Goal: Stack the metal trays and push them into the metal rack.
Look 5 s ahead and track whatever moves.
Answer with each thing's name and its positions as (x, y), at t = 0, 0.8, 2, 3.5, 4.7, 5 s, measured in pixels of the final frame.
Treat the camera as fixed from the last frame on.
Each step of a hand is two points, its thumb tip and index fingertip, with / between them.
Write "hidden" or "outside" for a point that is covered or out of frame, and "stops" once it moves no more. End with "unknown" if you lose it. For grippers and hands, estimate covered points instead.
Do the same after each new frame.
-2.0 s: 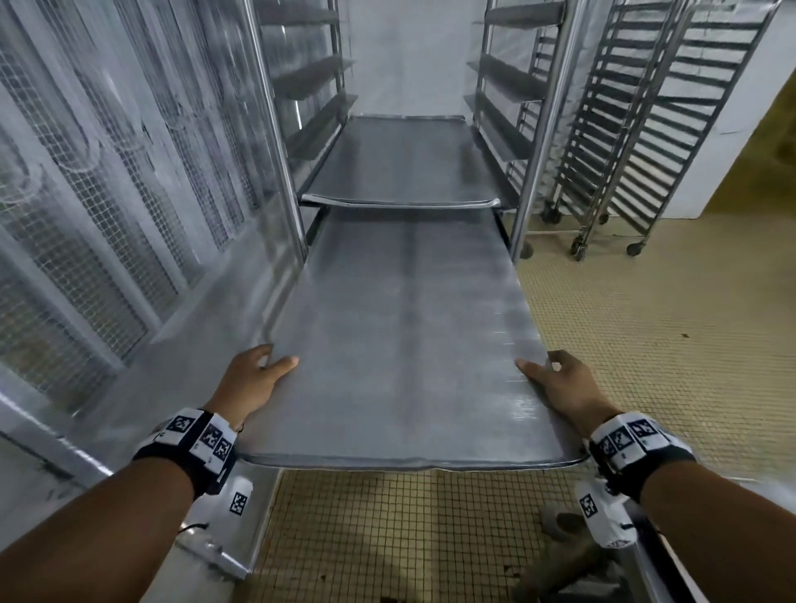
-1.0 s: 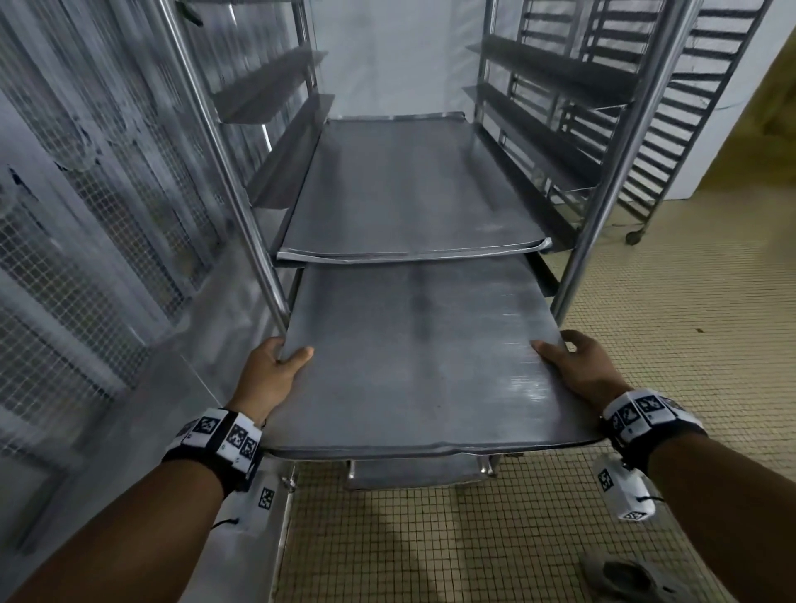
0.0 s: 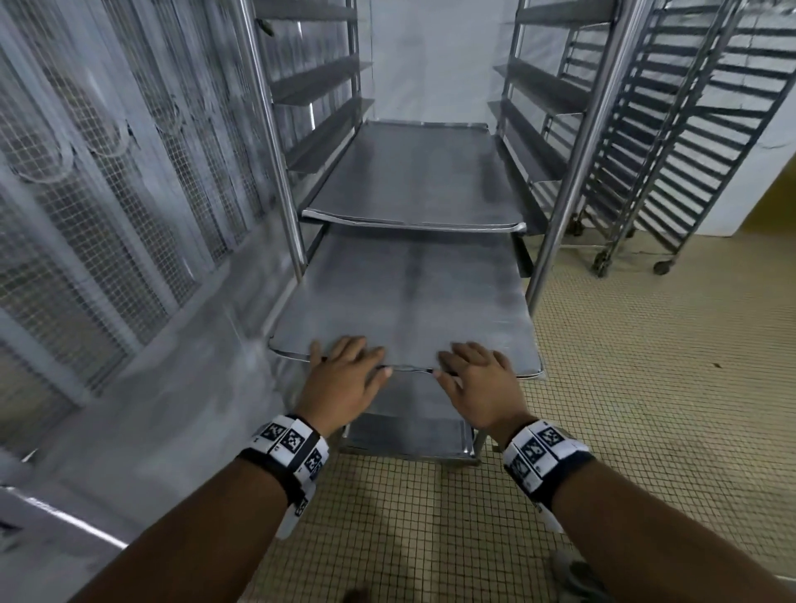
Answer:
flat metal tray: (414, 264) (411, 244) (410, 248) hidden hidden hidden
left hand: (387, 369)/(382, 354) (395, 324)/(389, 314) (403, 270)/(399, 263) outside outside outside
right hand: (438, 373)/(441, 359) (437, 323)/(443, 313) (439, 266)/(443, 257) outside outside outside

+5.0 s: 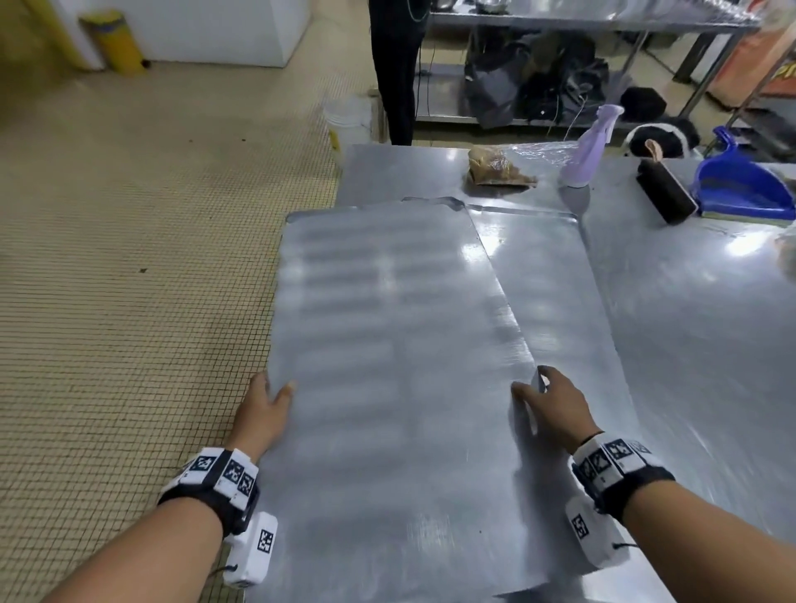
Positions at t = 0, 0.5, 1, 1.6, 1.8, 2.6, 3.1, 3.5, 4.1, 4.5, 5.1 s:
flat metal tray with striped sheen: (398, 373) (467, 358) (510, 377) (506, 370) (509, 370) (508, 352) (522, 359) (526, 356) (542, 377) (535, 418) (551, 487)
left hand: (292, 382)/(274, 376) (356, 344)/(330, 329) (390, 364)/(379, 374) (396, 384)/(382, 388) (403, 383)/(368, 372) (378, 376)/(366, 372) (402, 403)/(394, 416) (416, 436)/(400, 430) (451, 559)/(419, 510) outside outside
right hand: (516, 386)/(529, 378) (583, 386)/(607, 376) (635, 418)/(638, 423) (630, 418)/(641, 404) (627, 415)/(645, 402) (631, 413)/(632, 416) (646, 412)/(643, 397) (642, 418)/(648, 420) (657, 535)/(669, 529) outside outside

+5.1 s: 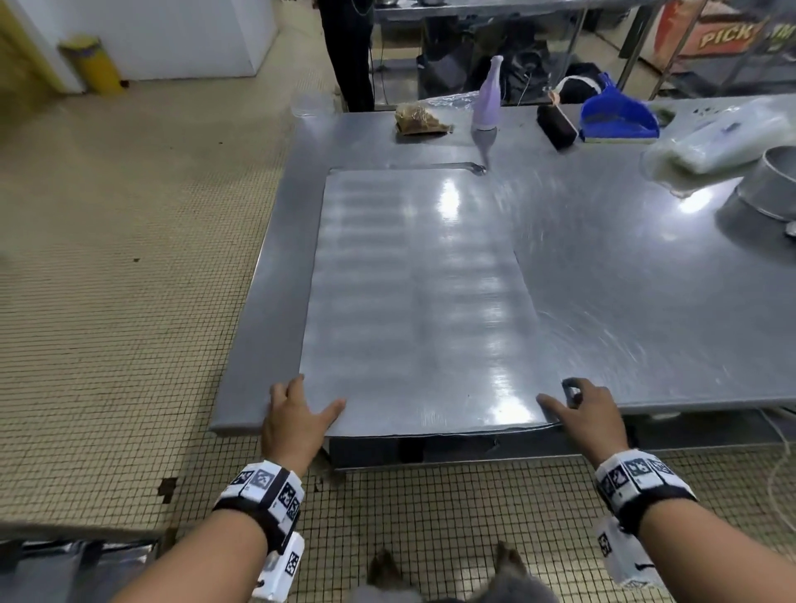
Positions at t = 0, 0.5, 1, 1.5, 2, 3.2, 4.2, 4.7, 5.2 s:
flat metal tray with striped sheen: (417, 286) (445, 296) (509, 342) (503, 352) (495, 371) (421, 271) outside outside outside
left hand: (343, 401)/(300, 378) (359, 427)/(322, 422) (439, 529)/(395, 489) (415, 473)/(380, 453) (402, 452)/(379, 445) (330, 437)/(312, 452) outside outside outside
right hand: (538, 398)/(562, 385) (566, 410)/(581, 389) (673, 470)/(652, 433) (638, 461)/(623, 424) (635, 452)/(635, 449) (547, 251)/(549, 260) (345, 503)/(334, 482) (248, 543)/(254, 523) (129, 602)/(158, 562)

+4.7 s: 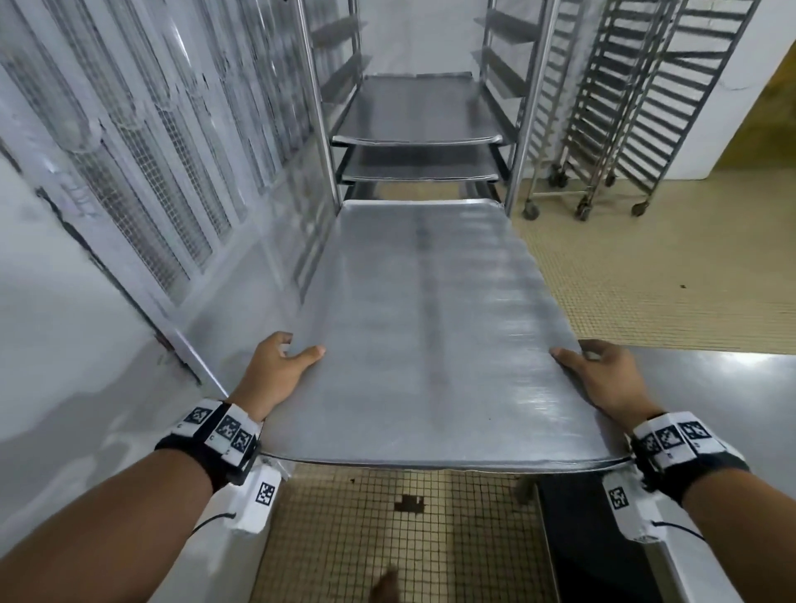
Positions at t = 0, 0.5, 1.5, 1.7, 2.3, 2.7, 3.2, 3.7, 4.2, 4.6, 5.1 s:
flat metal tray with striped sheen: (432, 308) (417, 272) (433, 245) (429, 236) (417, 213) (418, 210) (420, 199) (419, 202) (414, 195) (413, 198) (419, 201)
left hand: (323, 345)/(300, 344) (335, 315)/(315, 315) (360, 279)/(343, 282) (360, 266)/(343, 277) (357, 237)/(345, 242) (358, 237)/(344, 238) (387, 271)/(368, 244) (409, 279)/(408, 259) (399, 244)/(393, 249) (397, 236)/(393, 241) (402, 218)/(400, 223)
right hand: (554, 349)/(562, 354) (511, 311)/(523, 321) (507, 268)/(519, 275) (500, 261)/(512, 268) (480, 235)/(496, 243) (481, 235)/(498, 237) (455, 271)/(469, 244) (441, 270)/(439, 257) (442, 243)/(445, 244) (438, 226)/(440, 233) (443, 215)/(444, 216)

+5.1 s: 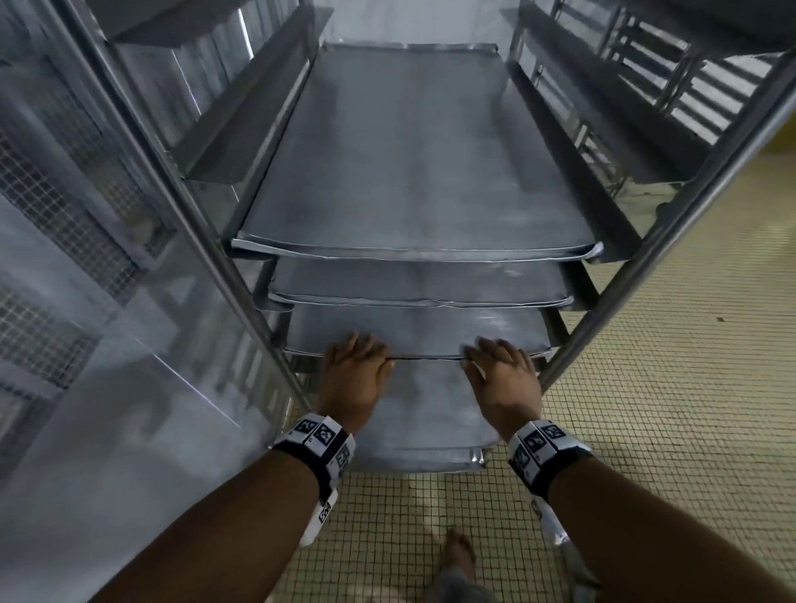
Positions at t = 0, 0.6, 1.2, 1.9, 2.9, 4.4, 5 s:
flat metal tray: (420, 281) (420, 281) (420, 281) (430, 286) (429, 196) (426, 99) (441, 66)
flat metal tray with striped sheen: (419, 328) (425, 323) (427, 344) (430, 349) (434, 221) (427, 107) (445, 71)
tall wheeled metal rack: (418, 211) (418, 211) (421, 203) (433, 147) (431, 83) (428, 17) outside
left hand: (388, 361)/(384, 358) (391, 378)/(377, 333) (142, 159)/(71, 145) outside outside outside outside
right hand: (465, 361)/(463, 351) (475, 361)/(476, 331) (714, 156)/(767, 174) outside outside outside outside

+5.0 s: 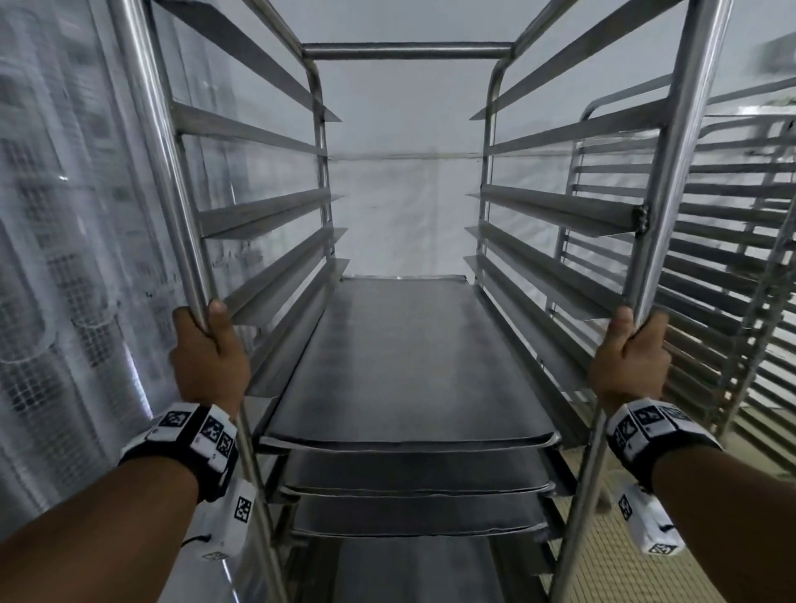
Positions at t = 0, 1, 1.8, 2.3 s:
flat metal tray: (415, 471) (404, 345) (413, 309) (408, 297)
flat metal tray with striped sheen: (418, 515) (404, 367) (414, 324) (407, 312)
tall wheeled metal rack: (410, 361) (401, 275) (412, 255) (404, 247)
left hand: (207, 303)/(206, 318) (301, 245)/(295, 256) (328, 233)/(323, 239) (333, 227)/(328, 236)
right hand: (631, 305)/(636, 323) (523, 250)/(525, 263) (502, 232)/(509, 240) (492, 228)/(497, 237)

